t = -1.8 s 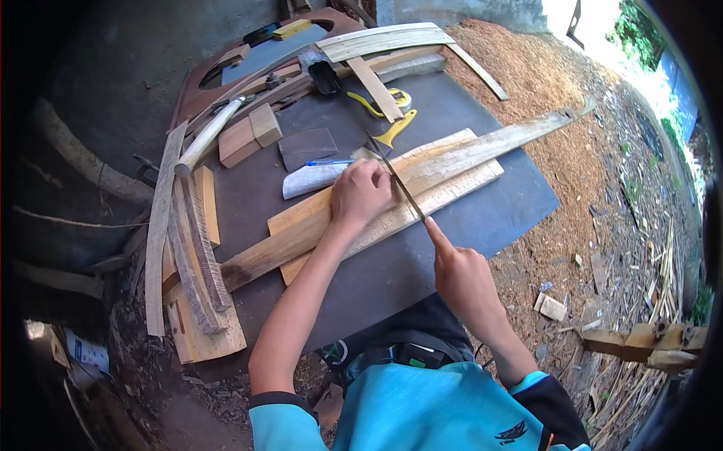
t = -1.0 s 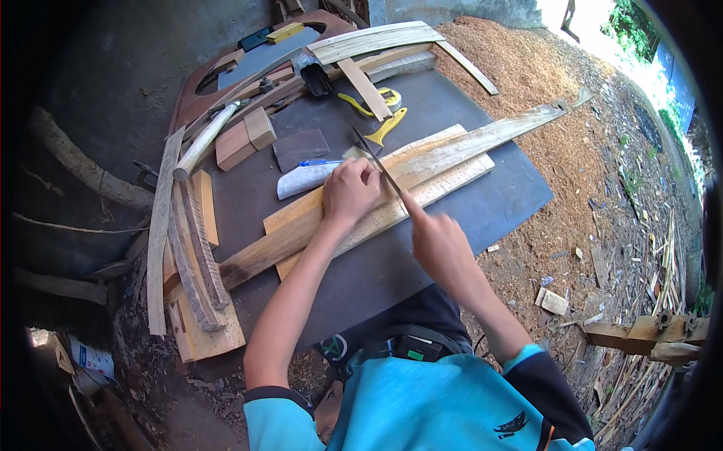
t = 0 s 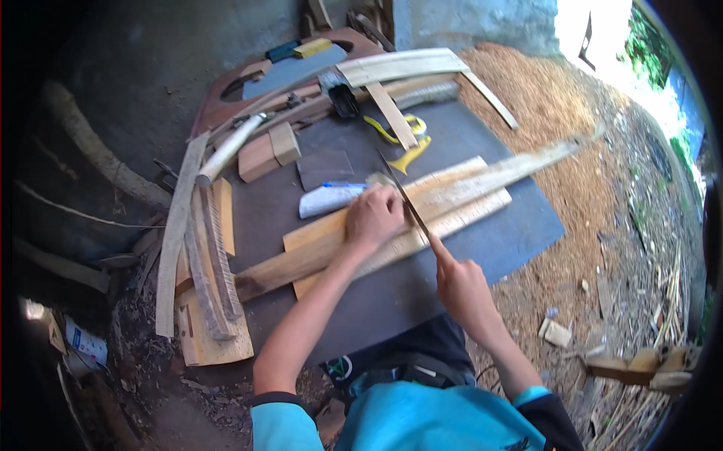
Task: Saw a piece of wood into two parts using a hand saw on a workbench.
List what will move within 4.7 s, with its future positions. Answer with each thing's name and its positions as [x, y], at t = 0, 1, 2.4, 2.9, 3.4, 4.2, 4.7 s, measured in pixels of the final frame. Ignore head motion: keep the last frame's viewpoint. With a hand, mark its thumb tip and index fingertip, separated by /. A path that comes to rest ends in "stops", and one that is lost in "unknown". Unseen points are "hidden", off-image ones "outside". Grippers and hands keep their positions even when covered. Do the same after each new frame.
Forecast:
long weathered wooden plank: [418, 206] [418, 201] [422, 207] [421, 207] [404, 209] stops
thin hand saw: [408, 201] [446, 192] [407, 198] [412, 206] [401, 192] [394, 171] [390, 177]
left hand: [397, 194]/[390, 198] [393, 195]/[393, 195] [407, 231]/[392, 206] [406, 230]/[392, 206] [411, 226]/[396, 203] [415, 221]/[402, 195] [413, 219]/[403, 193]
right hand: [438, 255]/[430, 222] [470, 254]/[468, 227] [439, 268]/[431, 228] [443, 278]/[441, 236] [448, 263]/[435, 227] [429, 233]/[422, 200] [436, 226]/[416, 191]

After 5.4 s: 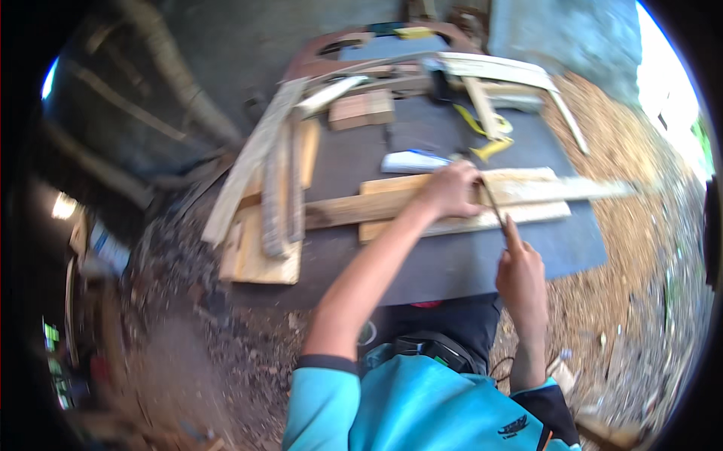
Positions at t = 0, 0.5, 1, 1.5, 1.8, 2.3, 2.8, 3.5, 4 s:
long weathered wooden plank: [474, 194] [491, 195] [497, 194] [491, 197] [495, 197] [490, 197] stops
thin hand saw: [494, 203] [494, 195] [491, 178] [491, 189] [494, 188] [492, 203] [511, 201] [481, 135] [489, 138]
left hand: [483, 209]/[479, 179] [482, 211]/[480, 185] [479, 210]/[476, 185] [478, 211]/[473, 184] [475, 211]/[472, 186] [476, 208]/[470, 183] [477, 186]/[461, 185] [484, 182]/[469, 188] [483, 185]/[470, 187]
right hand: [509, 259]/[509, 215] [504, 255]/[507, 228] [501, 257]/[508, 224] [499, 254]/[503, 225] [499, 263]/[505, 232] [498, 268]/[504, 237] [517, 271]/[530, 248] [494, 204]/[500, 176] [494, 212]/[504, 183]

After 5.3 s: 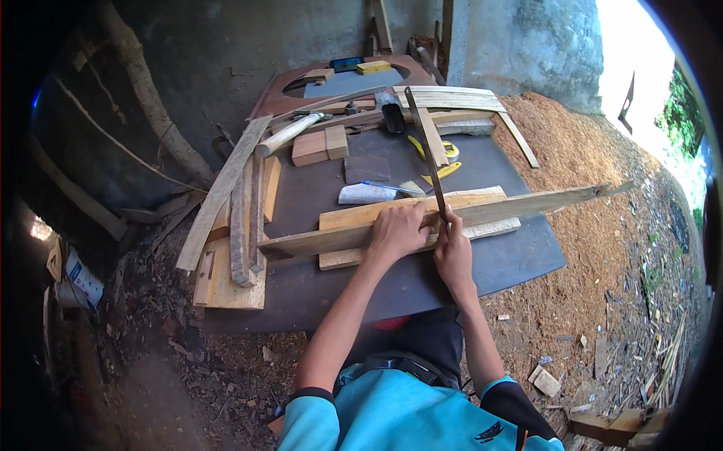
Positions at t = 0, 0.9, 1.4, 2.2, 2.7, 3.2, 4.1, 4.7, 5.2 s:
long weathered wooden plank: [429, 221] [408, 212] [410, 214] [430, 216] stops
thin hand saw: [429, 160] [423, 162] [429, 170] [433, 199] [430, 190] [429, 190] [432, 184] [426, 172] [425, 177]
left hand: [429, 228]/[418, 216] [437, 191]/[422, 205] [435, 192]/[420, 204] [426, 197]/[411, 213] stops
right hand: [444, 233]/[450, 208] [445, 207]/[445, 187] [446, 207]/[444, 187] [450, 265]/[454, 231] [445, 254]/[448, 224] [446, 254]/[447, 225] [452, 249]/[450, 219] [448, 246]/[448, 213] [449, 239]/[446, 214]

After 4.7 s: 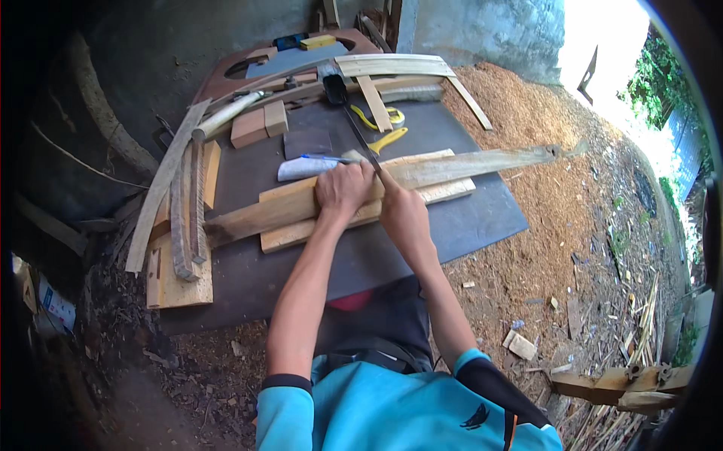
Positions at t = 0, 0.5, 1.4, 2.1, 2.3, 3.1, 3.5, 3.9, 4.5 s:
long weathered wooden plank: [376, 185] [375, 187] [369, 189] [373, 187] [370, 180] [369, 171] [368, 171] [363, 171] [369, 172]
thin hand saw: [361, 140] [361, 146] [371, 181] [401, 213] [434, 157] [377, 136] [358, 128] [367, 161] [357, 126]
left hand: [363, 163]/[353, 182] [364, 165]/[353, 183] [361, 167]/[353, 188] [360, 163]/[351, 182] [361, 161]/[347, 178] [362, 182]/[346, 175] stops
right hand: [393, 215]/[389, 180] [393, 208]/[387, 182] [399, 225]/[393, 193] [435, 286]/[435, 244] [444, 243]/[452, 212] [394, 178]/[396, 165] [377, 192]/[382, 155] [391, 227]/[387, 187] [391, 216]/[388, 172]

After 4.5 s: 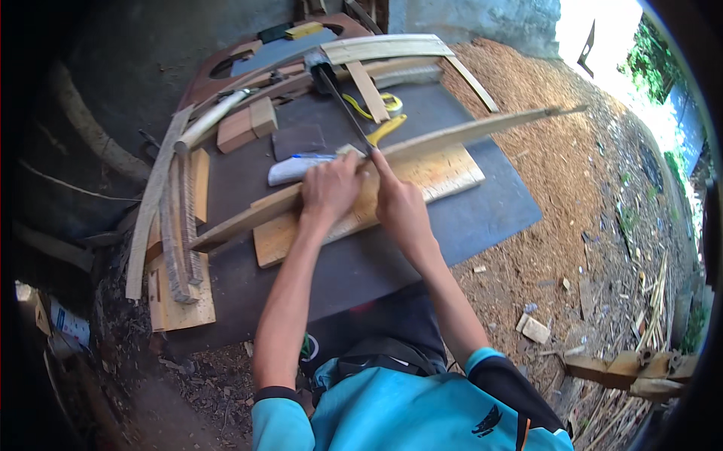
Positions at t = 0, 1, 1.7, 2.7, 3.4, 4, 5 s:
thin hand saw: [349, 115] [364, 148] [352, 114] [371, 144] [356, 116] [351, 116] [386, 141]
left hand: [362, 173]/[350, 167] [368, 170]/[355, 160] [370, 171]/[357, 162] [366, 171]/[354, 163] [368, 173]/[355, 164] [361, 177]/[352, 170] [353, 161]/[342, 168]
right hand: [394, 213]/[388, 165] [406, 207]/[387, 166] [388, 179]/[379, 147] [406, 220]/[399, 179] [389, 199]/[385, 155] [386, 200]/[379, 158] [405, 197]/[405, 166]

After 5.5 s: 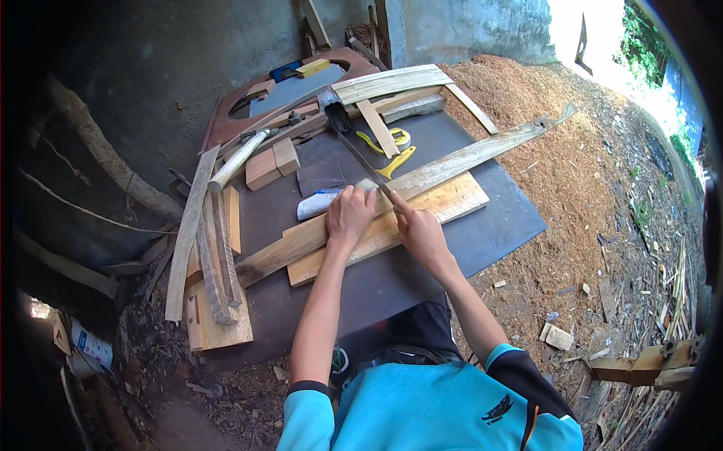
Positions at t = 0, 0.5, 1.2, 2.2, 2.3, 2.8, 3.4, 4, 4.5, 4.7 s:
long weathered wooden plank: [382, 198] [387, 199] [395, 198] outside hidden [581, 138] [494, 238] [452, 261] [411, 278] [405, 280]
thin hand saw: [367, 166] [387, 188] [385, 136] hidden hidden [669, 119] [546, 204] [579, 192] [353, 242] [357, 241]
left hand: [374, 192]/[363, 198] [378, 186]/[368, 199] [377, 189]/[364, 201] [512, 181]/[501, 156] [584, 179]/[573, 156] [582, 332]/[580, 300] [489, 263]/[479, 230] [426, 298]/[413, 269] [425, 290]/[408, 264] [429, 287]/[412, 261]
right hand: [401, 218]/[396, 195] [417, 237]/[408, 209] [437, 180]/[439, 162] [604, 3]/outside unknown

